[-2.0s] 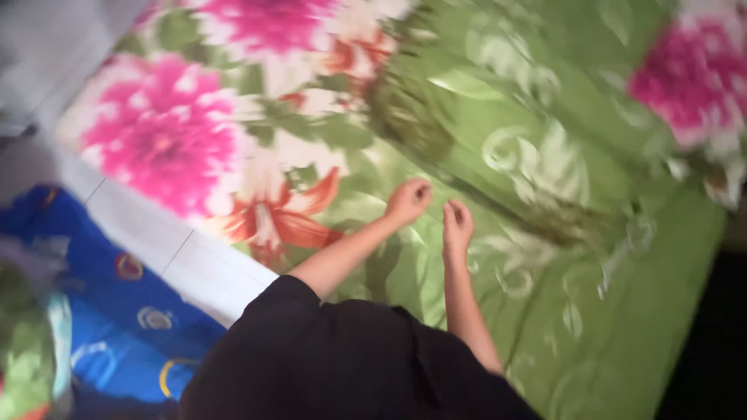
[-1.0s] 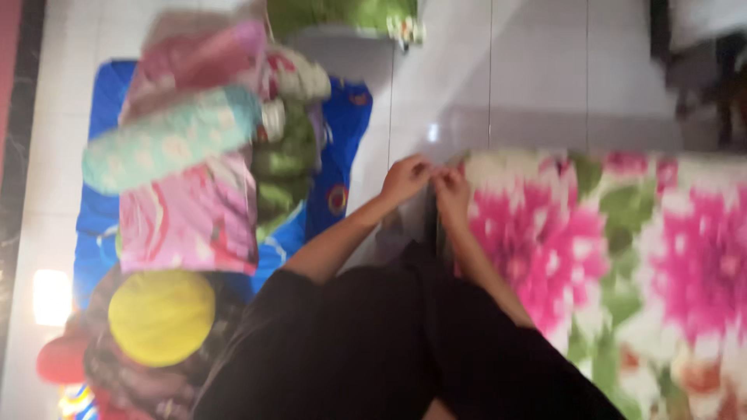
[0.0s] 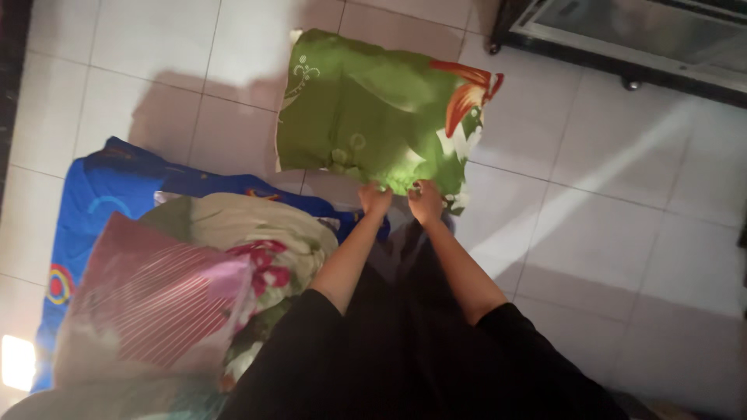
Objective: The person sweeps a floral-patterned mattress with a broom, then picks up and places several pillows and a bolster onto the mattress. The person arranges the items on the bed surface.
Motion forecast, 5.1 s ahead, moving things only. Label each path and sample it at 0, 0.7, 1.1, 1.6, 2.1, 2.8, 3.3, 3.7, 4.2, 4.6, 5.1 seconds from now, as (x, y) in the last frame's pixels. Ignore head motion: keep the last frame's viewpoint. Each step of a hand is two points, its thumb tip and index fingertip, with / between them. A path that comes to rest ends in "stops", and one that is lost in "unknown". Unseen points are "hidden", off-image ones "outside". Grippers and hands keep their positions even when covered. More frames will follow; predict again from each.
green and pink floral pillow: (383, 114) (381, 107) (435, 153) (585, 371) outside outside outside outside outside outside outside
left hand: (394, 181)/(382, 174) (398, 104)/(395, 104) (502, 129)/(495, 127) outside outside outside outside outside outside outside outside
right hand: (408, 186)/(414, 179) (440, 145)/(447, 116) (546, 222)/(551, 205) outside outside outside outside outside outside outside outside

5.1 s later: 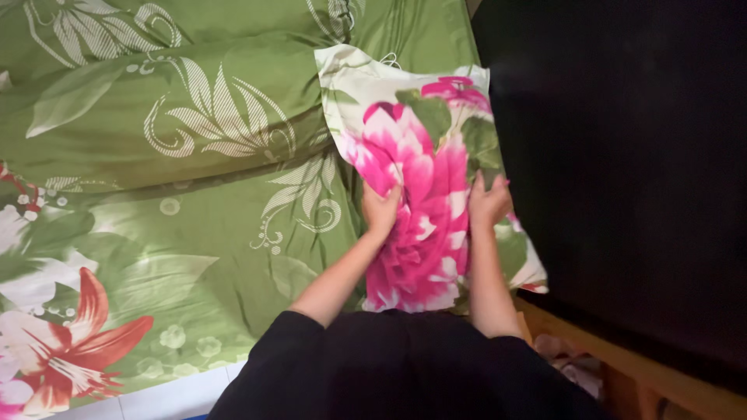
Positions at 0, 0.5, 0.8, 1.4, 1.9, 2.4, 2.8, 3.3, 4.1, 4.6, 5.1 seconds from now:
green and pink floral pillow: (423, 181) (427, 91) (413, 87) (405, 65) (405, 65) (405, 65) (405, 65) (405, 65) (396, 85) (394, 72) (406, 88)
large green bolster: (163, 114) (163, 114) (163, 114) (178, 113) (121, 82) (132, 80) (118, 68) (126, 69) (145, 77) stops
large green bolster: (140, 21) (140, 21) (140, 21) (140, 21) outside outside stops
left hand: (400, 186)/(369, 170) (386, 86)/(360, 66) (346, 114)/(335, 107) (191, 120)/(196, 165) (149, 99)/(148, 104) (164, 97)/(160, 108) (154, 95)/(144, 105) (242, 103)/(228, 122) (343, 158)/(336, 162) (370, 152)/(359, 152) (401, 202)/(393, 167)
right hand: (478, 172)/(488, 177) (476, 74)/(502, 55) (378, 105)/(384, 95) (232, 45)/(219, 5) outside (201, 8)/(210, 5) (222, 8)/(254, 14) (328, 68)/(341, 57) (349, 129)/(363, 100) (475, 132)/(495, 130) (409, 167)/(424, 142)

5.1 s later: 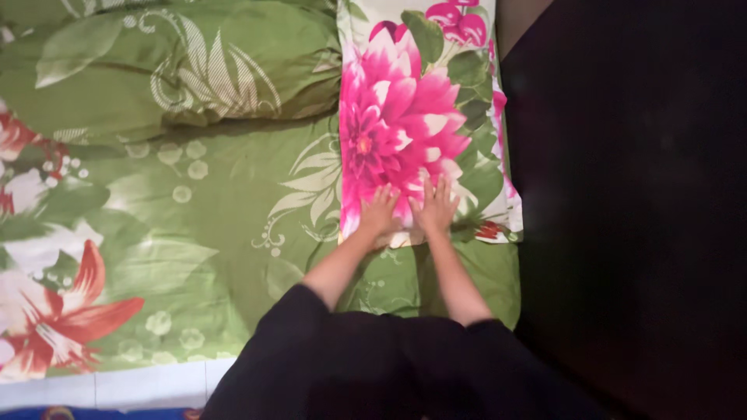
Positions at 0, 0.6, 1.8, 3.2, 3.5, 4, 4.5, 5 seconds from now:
green and pink floral pillow: (420, 117) (399, 155) stops
left hand: (400, 225)/(398, 190) (258, 275)/(253, 266) outside outside outside outside outside outside
right hand: (413, 192)/(431, 171) (269, 261)/(266, 255) outside outside outside outside outside outside

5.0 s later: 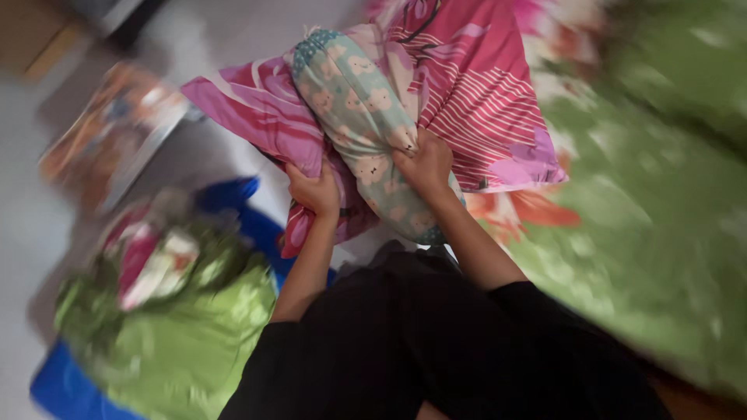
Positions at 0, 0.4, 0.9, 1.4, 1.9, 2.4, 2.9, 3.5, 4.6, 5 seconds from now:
small light blue bolster: (373, 134) (487, 184) (645, 191) (648, 179) (578, 178) (645, 37) (622, 53) stops
pink rose-print pillow: (403, 99) (516, 191) (566, 190) (558, 211) (558, 211) (558, 211) (558, 211) (557, 211) (702, 222) outside
left hand: (325, 157)/(294, 160) (423, 175)/(399, 160) (542, 167)/(524, 146) (606, 176)/(590, 178) (554, 158)/(531, 155) (597, 33)/(583, 37) (570, 69)/(542, 74) (541, 219)/(530, 226) outside/(744, 208) outside
right hand: (396, 148)/(409, 138) (498, 202)/(515, 197) (644, 223)/(658, 225) (674, 212)/(682, 199) (628, 223)/(642, 217) (717, 68)/outside (681, 107)/(709, 99) (671, 229)/(718, 249) outside outside

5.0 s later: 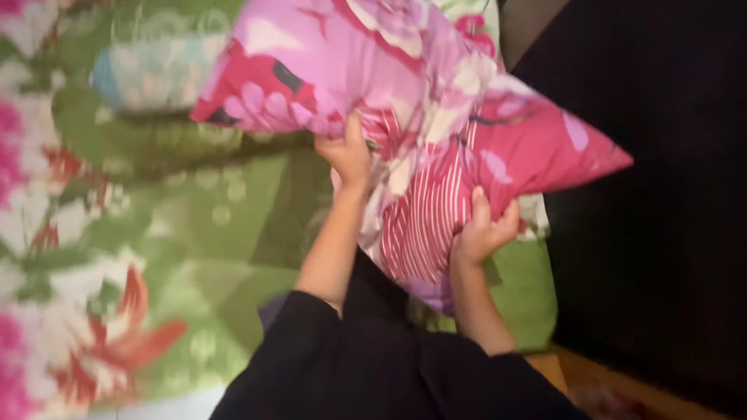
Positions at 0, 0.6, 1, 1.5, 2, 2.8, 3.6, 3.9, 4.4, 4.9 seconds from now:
pink rose-print pillow: (409, 123) outside outside outside hidden hidden hidden hidden hidden hidden
left hand: (353, 107)/(341, 101) outside (423, 14)/outside (407, 172)/(409, 161) (366, 322)/(366, 311) outside outside outside outside outside
right hand: (481, 187)/(493, 188) outside (454, 25)/(449, 26) (423, 164)/(420, 164) (375, 287)/(373, 288) outside outside outside outside outside

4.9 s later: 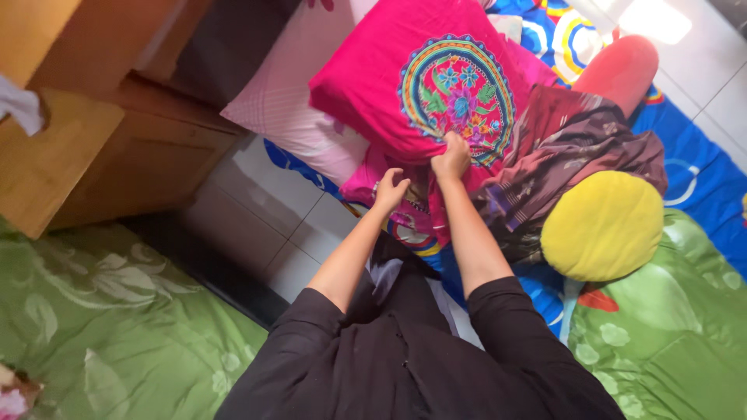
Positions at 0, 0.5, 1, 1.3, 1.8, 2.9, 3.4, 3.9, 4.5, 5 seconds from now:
magenta embroidered pillow: (438, 93) (314, 180) (60, 346) outside outside outside outside outside outside outside
left hand: (412, 173)/(403, 161) (317, 206)/(318, 190) (94, 335)/(106, 306) outside outside outside outside outside outside outside
right hand: (444, 149)/(445, 137) (373, 217)/(352, 199) (76, 346)/(33, 355) outside outside outside outside outside outside outside

